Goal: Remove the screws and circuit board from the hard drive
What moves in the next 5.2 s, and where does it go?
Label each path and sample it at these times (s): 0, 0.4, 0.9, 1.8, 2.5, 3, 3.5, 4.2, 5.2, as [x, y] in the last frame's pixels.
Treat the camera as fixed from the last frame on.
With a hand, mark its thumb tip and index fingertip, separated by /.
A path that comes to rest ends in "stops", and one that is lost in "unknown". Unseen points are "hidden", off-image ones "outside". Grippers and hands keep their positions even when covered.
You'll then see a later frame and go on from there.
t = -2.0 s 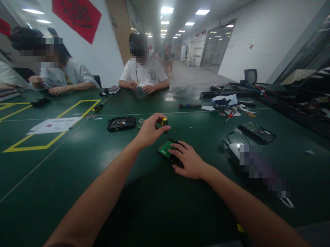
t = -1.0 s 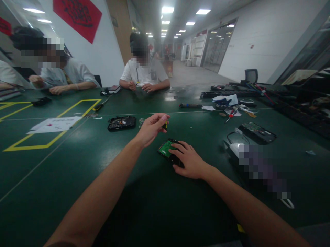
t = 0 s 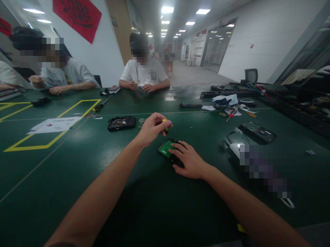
left hand: [171, 122]/[167, 120] [166, 118]/[171, 117] [170, 121]/[172, 118] [169, 121]/[171, 118] [172, 125]/[166, 120] [168, 121]/[173, 117] [170, 123]/[171, 117] [172, 125]/[173, 119] [171, 124]/[174, 118]

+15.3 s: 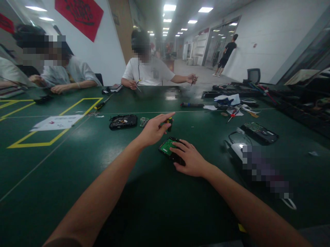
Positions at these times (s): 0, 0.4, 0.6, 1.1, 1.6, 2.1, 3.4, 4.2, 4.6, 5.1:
left hand: [170, 124]/[176, 113] [169, 123]/[174, 113] [170, 124]/[174, 115] [171, 124]/[174, 116] [172, 125]/[171, 119] [171, 124]/[173, 118] stops

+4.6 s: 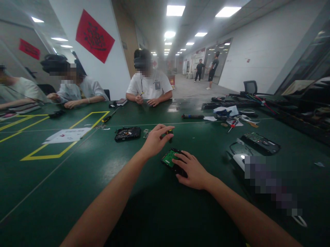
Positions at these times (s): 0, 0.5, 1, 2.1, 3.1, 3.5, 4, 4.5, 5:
left hand: [172, 135]/[175, 127] [170, 133]/[175, 128] [170, 133]/[175, 128] [170, 133]/[169, 130] [177, 138]/[173, 133] [172, 133]/[174, 130] stops

